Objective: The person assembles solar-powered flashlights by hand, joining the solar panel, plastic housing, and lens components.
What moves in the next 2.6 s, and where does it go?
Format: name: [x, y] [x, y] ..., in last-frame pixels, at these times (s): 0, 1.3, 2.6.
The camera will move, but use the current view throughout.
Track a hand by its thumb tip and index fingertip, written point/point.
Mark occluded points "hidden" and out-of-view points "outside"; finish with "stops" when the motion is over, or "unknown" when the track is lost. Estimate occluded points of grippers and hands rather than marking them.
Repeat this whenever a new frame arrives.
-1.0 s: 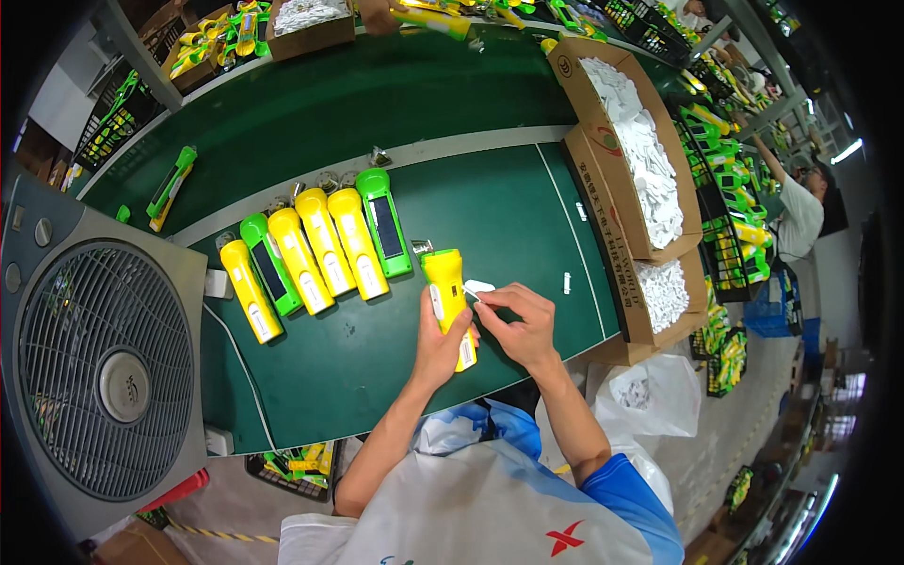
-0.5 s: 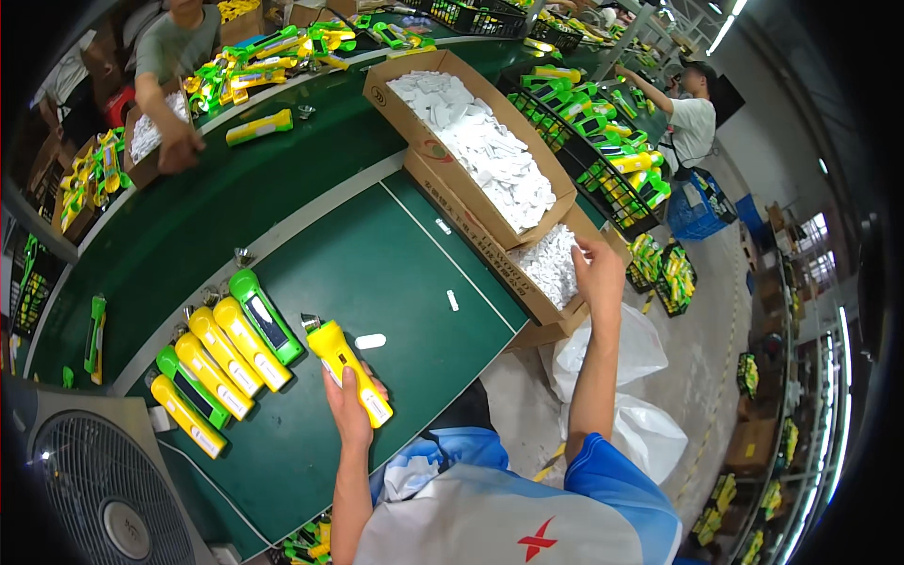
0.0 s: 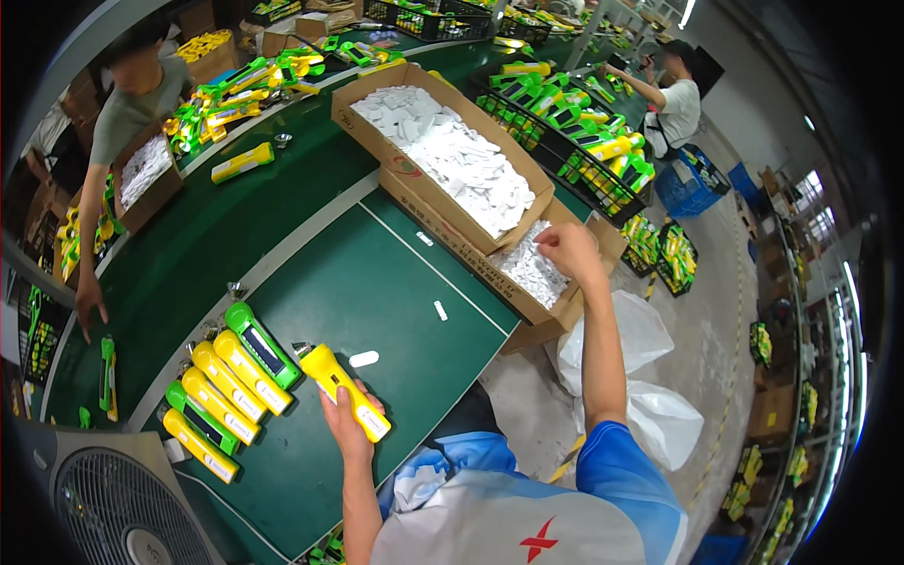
yellow flashlight housing: [343, 390] [340, 390] [350, 353]
left hand: [339, 387]/[336, 372] [332, 386]/[334, 372] [348, 342]/[346, 332]
right hand: [542, 250]/[542, 243] [511, 260]/[512, 253] [509, 247]/[529, 234]

